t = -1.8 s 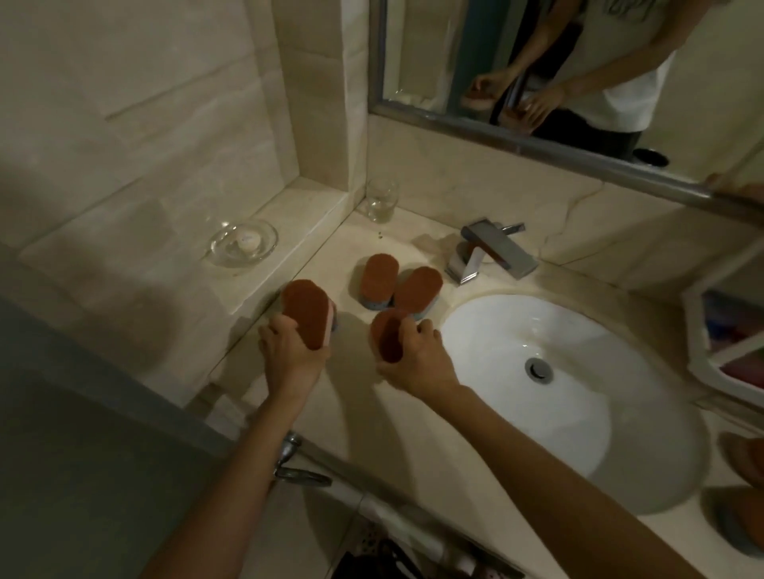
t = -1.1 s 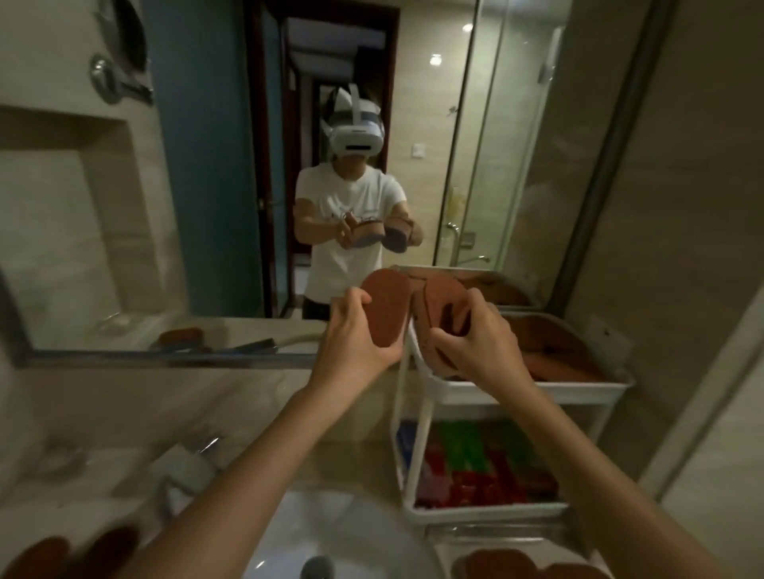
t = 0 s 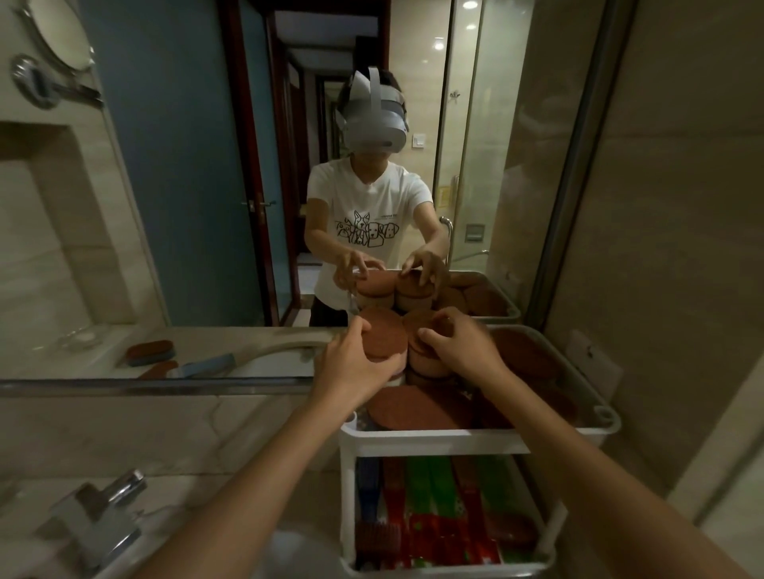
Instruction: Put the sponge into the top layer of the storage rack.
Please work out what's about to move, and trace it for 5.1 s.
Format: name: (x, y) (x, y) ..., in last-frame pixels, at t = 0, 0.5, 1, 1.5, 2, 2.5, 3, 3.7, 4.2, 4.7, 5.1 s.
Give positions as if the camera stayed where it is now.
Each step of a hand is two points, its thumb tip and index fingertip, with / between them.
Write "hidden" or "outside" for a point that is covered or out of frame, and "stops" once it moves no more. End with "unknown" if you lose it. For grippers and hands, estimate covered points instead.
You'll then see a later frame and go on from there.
brown-topped blue oval sponge: outside outside outside outside outside outside outside (324, 344) (422, 306) (415, 298) (460, 280)
brown-topped blue oval sponge: outside outside outside outside outside outside outside (460, 329) (483, 317) (472, 328) (476, 332)
left hand: (402, 349)/(374, 321) (405, 346)/(376, 333) (345, 324)/(343, 315) outside outside outside outside (368, 363)/(323, 325) (443, 285)/(395, 277) (441, 286)/(393, 271) (465, 279)/(450, 245)
right hand: (417, 327)/(431, 315) (421, 328)/(440, 322) (401, 320)/(404, 312) outside outside outside outside (434, 350)/(471, 348) (474, 320)/(488, 305) (461, 322)/(459, 327) (465, 318)/(474, 287)

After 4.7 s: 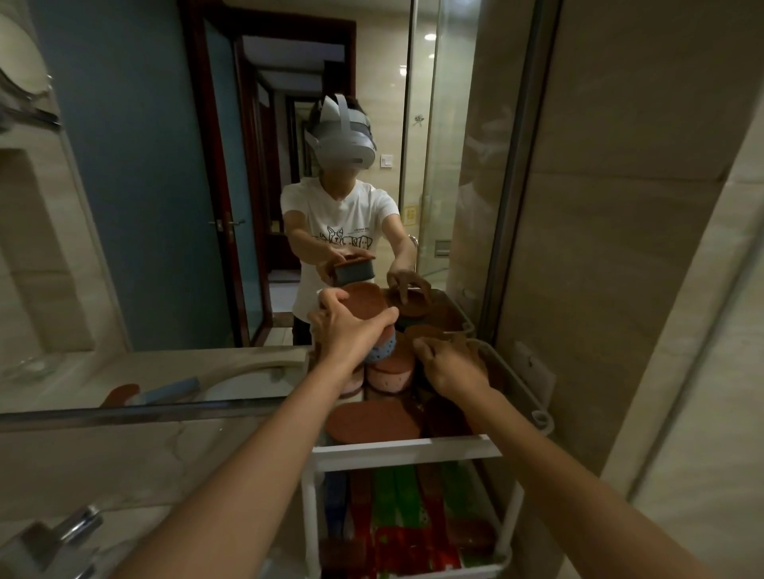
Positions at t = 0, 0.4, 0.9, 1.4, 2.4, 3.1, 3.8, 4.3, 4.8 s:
brown-topped blue oval sponge: (368, 319) (407, 301) (479, 336) (472, 344) hidden hidden (480, 352) stops
brown-topped blue oval sponge: outside outside outside outside outside outside outside outside (387, 434)
brown-topped blue oval sponge: outside outside outside outside outside outside outside outside (483, 445)
left hand: (392, 307)/(349, 294) (414, 300)/(399, 269) (441, 358)/(441, 335) (440, 346)/(440, 328) outside outside outside outside (375, 484)/(374, 393)
right hand: (414, 339)/(414, 343) (414, 336)/(422, 307) (475, 350)/(474, 319) (469, 374)/(464, 333) outside outside outside outside (507, 512)/(514, 422)

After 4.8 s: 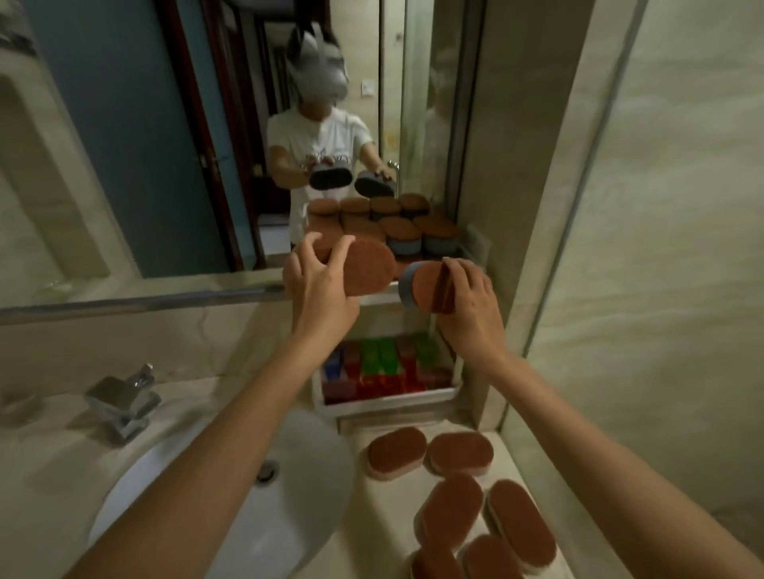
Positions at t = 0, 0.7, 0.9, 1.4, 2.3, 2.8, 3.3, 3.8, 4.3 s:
brown-topped blue oval sponge: (432, 286) (421, 250) (419, 255) stops
brown-topped pink oval sponge: (395, 452) (395, 452) (395, 452) (395, 452) (395, 452) (401, 450) (389, 442) (386, 296) (314, 192)
brown-topped pink oval sponge: (449, 511) (449, 511) (449, 511) (449, 511) (449, 511) (450, 504) (449, 465) (450, 300) (389, 192)
left hand: (351, 291)/(347, 233) (362, 271)/(353, 230) (361, 272)/(338, 233) (353, 270)/(340, 239) (398, 411)/(396, 387) (396, 468)/(383, 424) (396, 473)/(368, 430) (396, 326)/(354, 277) (330, 208)/(290, 184)
right hand: (441, 312)/(447, 255) (432, 270)/(423, 223) (429, 270)/(413, 237) (422, 270)/(420, 241) (438, 416)/(443, 394) (425, 502)/(477, 476) (421, 478)/(467, 429) (418, 321)/(465, 266) (370, 195)/(401, 166)

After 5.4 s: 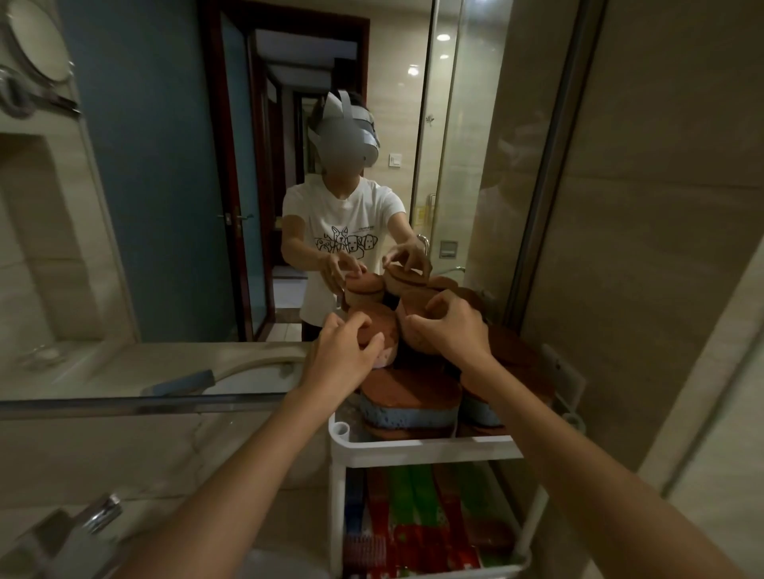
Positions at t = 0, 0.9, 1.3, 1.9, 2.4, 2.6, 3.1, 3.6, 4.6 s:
brown-topped pink oval sponge: (421, 318) (420, 336) (421, 345) stops
brown-topped yellow oval sponge: outside outside outside outside outside outside (517, 523) (427, 304) (444, 280)
brown-topped pink oval sponge: outside outside outside outside outside outside (602, 537) (510, 318) (476, 340)
left hand: (382, 326)/(372, 316) (381, 315)/(376, 306) (442, 486)/(450, 470) outside outside outside (521, 517)/(460, 432) (419, 276)/(382, 277) (446, 263)/(433, 266)
right hand: (407, 313)/(426, 307) (425, 320)/(431, 303) (512, 493)/(501, 474) outside outside outside (558, 553)/(609, 484) (496, 313)/(520, 287) (456, 314)/(462, 276)

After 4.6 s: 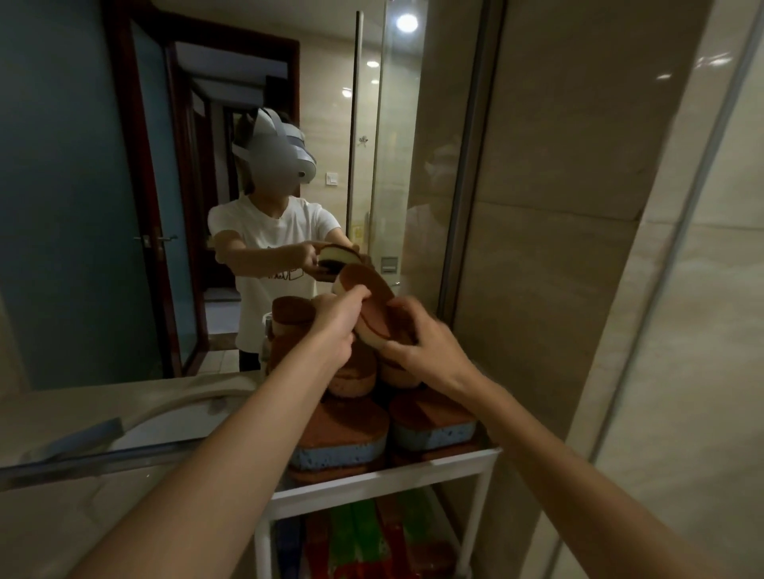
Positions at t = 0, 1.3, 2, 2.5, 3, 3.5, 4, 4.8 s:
brown-topped yellow oval sponge: (370, 306) (431, 341) stops
brown-topped pink oval sponge: outside outside outside outside (403, 508) (362, 392) (348, 406) (344, 402)
brown-topped yellow oval sponge: hidden hidden outside outside (502, 531) (441, 385) (436, 404) (429, 399)
left hand: (369, 290)/(359, 291) (420, 346)/(420, 335) outside outside (392, 566)/(380, 521) (354, 420)/(343, 385) (351, 437)/(313, 379) (357, 431)/(302, 385)
right hand: (378, 341)/(384, 302) (451, 388)/(439, 364) outside outside (485, 569)/(508, 471) (436, 415)/(437, 342) (431, 433)/(417, 371) (409, 432)/(419, 367)

